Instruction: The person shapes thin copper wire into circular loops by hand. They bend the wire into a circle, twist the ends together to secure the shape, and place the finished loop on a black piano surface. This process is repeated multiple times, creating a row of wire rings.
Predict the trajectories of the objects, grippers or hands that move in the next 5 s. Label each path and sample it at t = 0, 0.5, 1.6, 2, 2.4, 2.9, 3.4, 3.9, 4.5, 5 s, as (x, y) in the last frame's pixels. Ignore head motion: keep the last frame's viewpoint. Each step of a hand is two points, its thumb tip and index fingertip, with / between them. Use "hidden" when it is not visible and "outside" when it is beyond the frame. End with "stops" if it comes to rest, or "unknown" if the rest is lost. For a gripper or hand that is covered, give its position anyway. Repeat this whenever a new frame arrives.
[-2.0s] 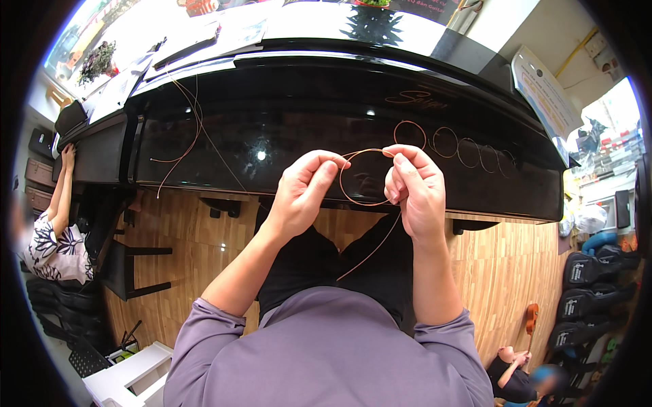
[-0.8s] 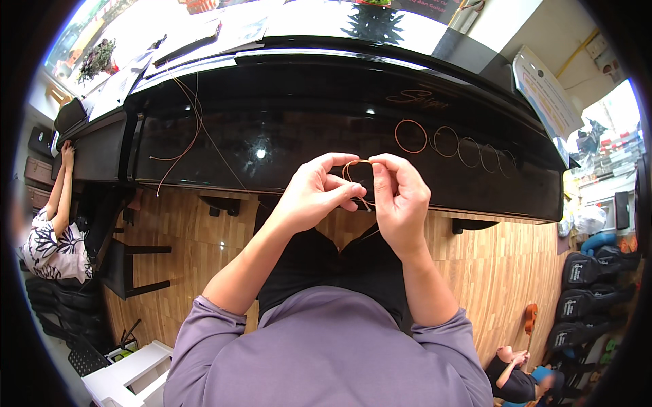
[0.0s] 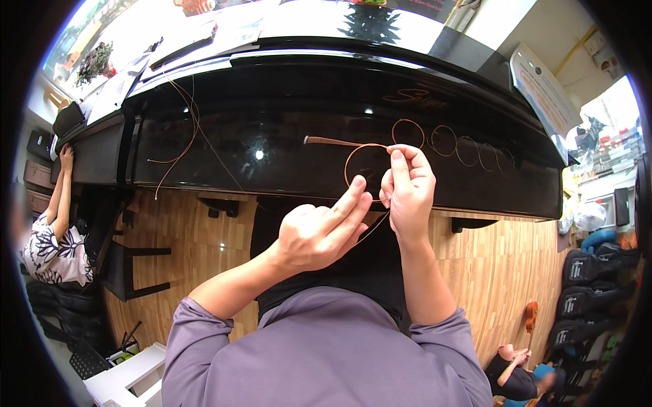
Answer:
copper wire loop: (370, 171) (363, 182) (369, 180) (357, 183) (365, 184) (369, 181) (371, 178) (373, 178) (367, 183) (366, 184)
left hand: (358, 224)/(361, 197) (322, 166)/(332, 165) (346, 186)/(342, 177) (350, 180)/(348, 159) (358, 187)/(352, 174) (343, 178)/(346, 156) (348, 181)/(354, 182) (338, 202)/(343, 194) (348, 207)/(349, 195) (356, 202)/(353, 197)
right hand: (397, 152)/(389, 152) (388, 155)/(380, 156) (387, 161)/(386, 157) (367, 178)/(369, 169) (383, 168)/(380, 162) (390, 165)/(387, 159) (403, 153)/(393, 153) (395, 155)/(390, 153) (388, 157)/(381, 155) (383, 164)/(380, 159)

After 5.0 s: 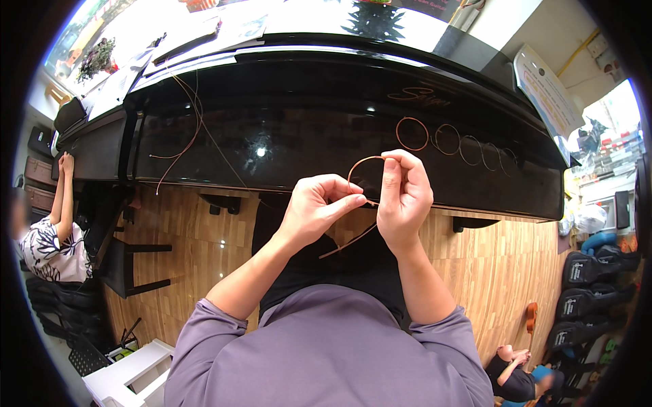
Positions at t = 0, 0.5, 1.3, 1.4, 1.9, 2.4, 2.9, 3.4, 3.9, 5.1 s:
copper wire loop: (371, 181) (362, 182) (374, 176) (372, 176) (388, 169) (388, 161) (387, 162) (387, 163) (378, 171) (362, 175)
left hand: (360, 199)/(357, 194) (356, 197)/(350, 198) (356, 192)/(357, 177) (358, 198)/(360, 182) (315, 281)/(296, 269) outside outside outside outside/(286, 405) (367, 154)/(365, 155)
right hand: (388, 161)/(385, 156) (377, 155)/(370, 158) (400, 150)/(390, 151) (399, 149)/(389, 151) (417, 142)/(407, 142) (416, 138)/(408, 137) unknown

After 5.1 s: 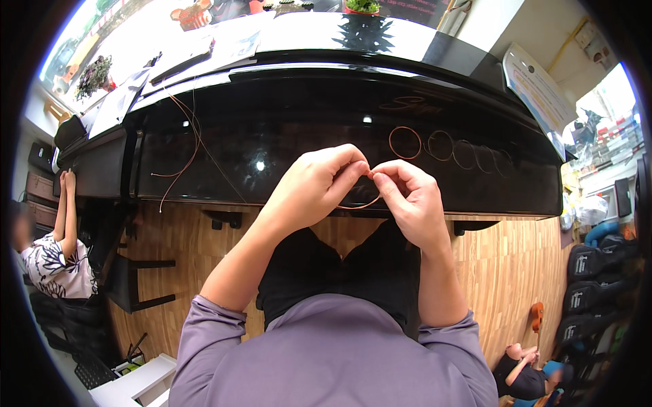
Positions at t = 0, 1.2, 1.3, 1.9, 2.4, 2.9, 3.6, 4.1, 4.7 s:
copper wire loop: (357, 186) (355, 173) (360, 177) (353, 186) (358, 183) (355, 187) (354, 184) (346, 164) (341, 160)
left hand: (361, 166)/(359, 167) (345, 146)/(351, 152) (350, 153)/(355, 157) (356, 153)/(361, 157) (356, 151)/(365, 154) (356, 153)/(366, 160) (350, 149)/(358, 154) (327, 134)/(340, 134) (316, 133)/(326, 127)
right hand: (379, 176)/(373, 175) (383, 179)/(381, 165) (382, 178)/(382, 166) (393, 183)/(392, 168) (392, 160)/(387, 157) (391, 162)/(391, 157) (391, 168)/(380, 175) (359, 192)/(353, 193) (350, 213)/(350, 207)

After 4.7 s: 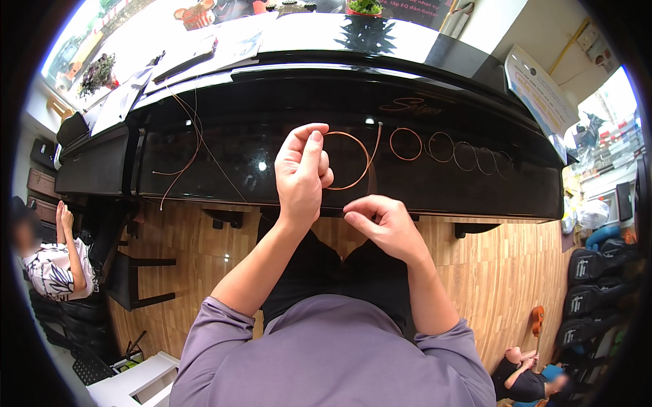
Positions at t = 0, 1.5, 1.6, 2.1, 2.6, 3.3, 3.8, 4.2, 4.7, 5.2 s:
copper wire loop: (341, 161) (349, 167) (350, 167) (352, 168) (350, 171) (347, 188) (347, 200) (356, 185) (353, 176) (350, 192)
right hand: (350, 214)/(350, 209) (384, 162)/(377, 145) (385, 163)/(378, 144) (381, 165)/(382, 143) (374, 171)/(366, 154) (378, 183)/(370, 179) (360, 195)/(362, 194) (377, 173)/(381, 173) (380, 178)/(379, 169) (382, 179)/(374, 174)

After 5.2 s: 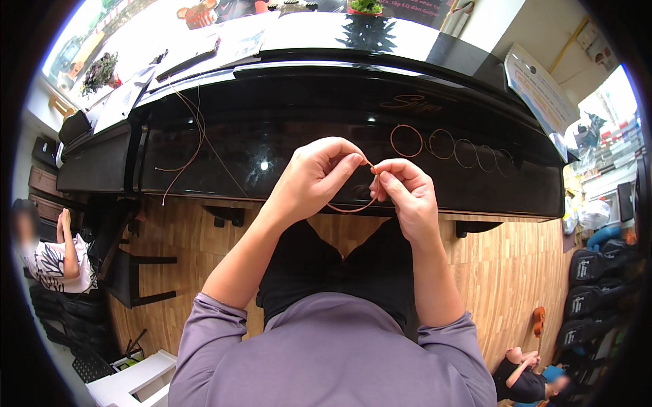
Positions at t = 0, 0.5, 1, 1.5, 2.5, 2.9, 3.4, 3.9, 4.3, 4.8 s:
copper wire loop: (350, 186) (351, 183) (351, 184) (347, 173) (349, 172) (349, 172) (353, 175) (349, 167) (359, 168) (365, 152)
left hand: (356, 159)/(359, 158) (356, 156)/(359, 161) (359, 157)/(364, 164) (345, 144)/(351, 150) (344, 145)/(350, 150) (343, 145)/(350, 151) (345, 146)/(353, 152) (333, 140)/(344, 143) (343, 186)/(330, 138) (373, 178)/(372, 126)
right hand: (382, 174)/(374, 169) (374, 178)/(368, 169) (381, 180)/(371, 185) (386, 181)/(382, 169) (378, 185)/(374, 178) (379, 184)/(375, 178) (374, 180)/(364, 185) (369, 181)/(363, 175) (383, 168)/(378, 159) (406, 161)/(411, 151)

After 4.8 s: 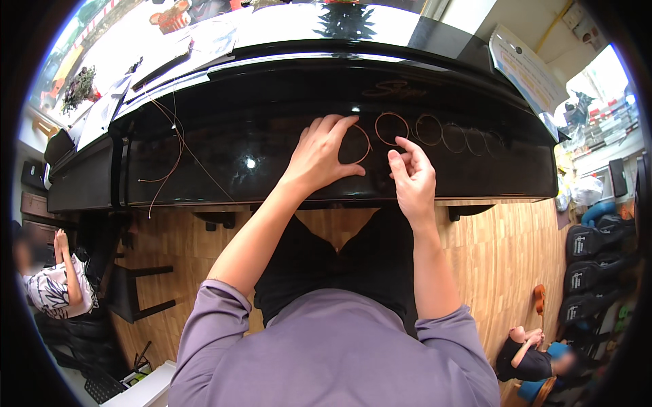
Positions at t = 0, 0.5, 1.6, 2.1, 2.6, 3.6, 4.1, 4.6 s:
copper wire loop: (349, 144) (351, 130) stops
thin pale copper wire: (192, 154) (192, 154) (192, 154) (192, 154) (192, 154) (190, 157) (205, 158) (233, 158)
left hand: (359, 170)/(354, 117) (343, 156)/(328, 111) (341, 149)/(338, 133) (336, 195)/(340, 195) (309, 233)/(307, 231) (192, 153)/(203, 141) (214, 160)/(227, 153) (245, 182)/(260, 185)
right hand: (392, 151)/(397, 140) (365, 178)/(369, 170) outside (429, 404)/outside outside (262, 394)/(236, 376) (233, 151)/(239, 151) (223, 143)/(219, 155)

